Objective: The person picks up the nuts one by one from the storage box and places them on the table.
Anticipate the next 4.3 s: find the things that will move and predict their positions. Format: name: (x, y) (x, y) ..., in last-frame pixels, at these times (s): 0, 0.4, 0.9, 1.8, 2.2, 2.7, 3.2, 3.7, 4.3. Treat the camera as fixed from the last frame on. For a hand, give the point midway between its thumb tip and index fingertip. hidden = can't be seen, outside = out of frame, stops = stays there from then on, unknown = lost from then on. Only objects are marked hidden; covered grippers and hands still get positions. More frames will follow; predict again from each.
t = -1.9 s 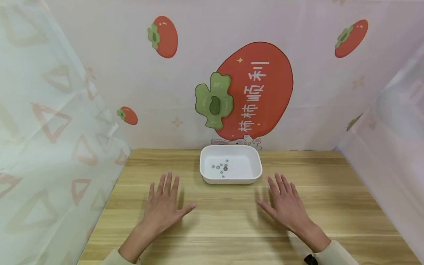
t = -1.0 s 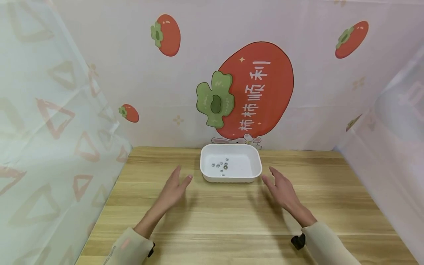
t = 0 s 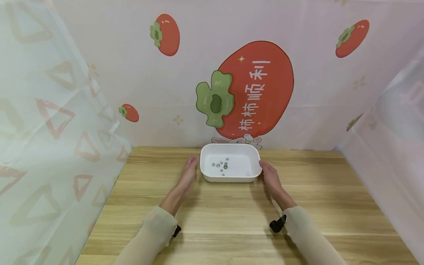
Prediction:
white plastic storage box: (231, 162) (230, 162) (230, 162) (230, 163) (230, 166) (229, 174) (228, 184) (226, 194) (226, 196)
small silver nut: (223, 174) (223, 174) (223, 174) (223, 176) (223, 180) (221, 189) (219, 199) (218, 209) (217, 212)
large metal hex nut: (225, 167) (225, 167) (225, 167) (225, 168) (225, 171) (224, 179) (222, 189) (221, 198) (220, 201)
left hand: (195, 158) (196, 156) (198, 158) (198, 161) (197, 164) (194, 174) (191, 184) (190, 194) (188, 197)
right hand: (258, 162) (256, 161) (256, 162) (256, 163) (256, 165) (256, 174) (257, 184) (255, 193) (254, 196)

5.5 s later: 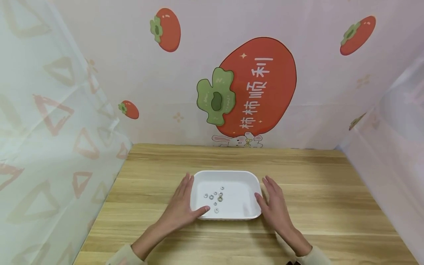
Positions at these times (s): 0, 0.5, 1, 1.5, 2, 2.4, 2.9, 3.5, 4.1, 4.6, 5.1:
small silver nut: (217, 211) (217, 211) (217, 211) (217, 211) (217, 211) (217, 211) (217, 211) (217, 210) (216, 207) (216, 203) (219, 199)
right hand: (257, 187) (246, 186) (229, 196) (220, 207) (217, 212) (216, 211) (215, 213) (215, 213) (215, 210) (214, 205) (217, 201)

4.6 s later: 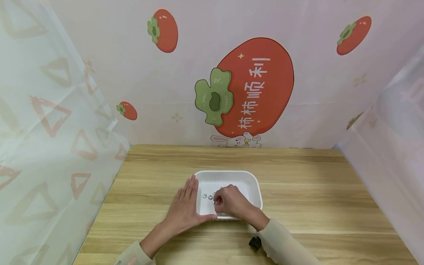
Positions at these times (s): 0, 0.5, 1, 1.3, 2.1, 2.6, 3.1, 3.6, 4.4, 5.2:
small silver nut: (215, 203) (218, 199) (222, 197) (225, 196) (234, 191) (241, 187) (248, 184) (254, 183) (267, 183) (279, 182)
right hand: (213, 205) (215, 201) (220, 200) (222, 198) (231, 193) (238, 190) (245, 188) (252, 186) (264, 184) (278, 183)

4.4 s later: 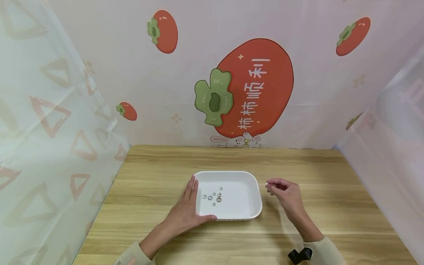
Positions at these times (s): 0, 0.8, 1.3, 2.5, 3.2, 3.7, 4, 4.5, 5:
small silver nut: (267, 183) (279, 182) (291, 181) (314, 186) (321, 191) (321, 191) (321, 192) (322, 193) hidden
right hand: (264, 185) (277, 183) (288, 182) (314, 188) (321, 193) (322, 194) (322, 194) (323, 195) (320, 191)

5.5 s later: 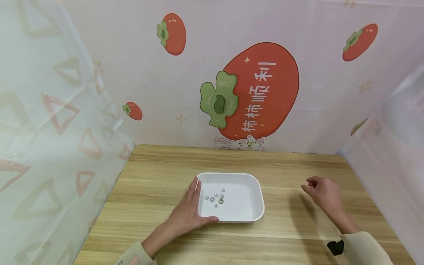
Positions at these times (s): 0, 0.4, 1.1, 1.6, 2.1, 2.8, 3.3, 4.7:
right hand: (303, 186) (289, 181) (267, 183) (252, 186) (242, 189) (231, 197) (227, 201) (220, 204)

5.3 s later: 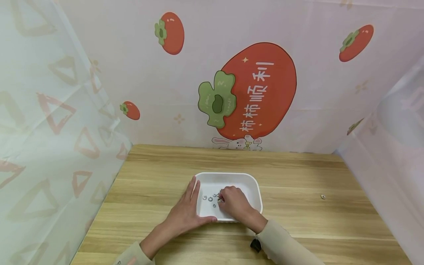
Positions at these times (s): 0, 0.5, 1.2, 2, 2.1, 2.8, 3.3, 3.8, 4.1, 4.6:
large metal hex nut: (220, 200) (221, 199) (223, 195) (228, 188) (230, 188) (235, 185) (240, 186) (246, 185) (250, 184) (254, 184)
right hand: (220, 203) (219, 201) (222, 198) (224, 192) (225, 191) (231, 188) (237, 189) (244, 188) (247, 187) (252, 187)

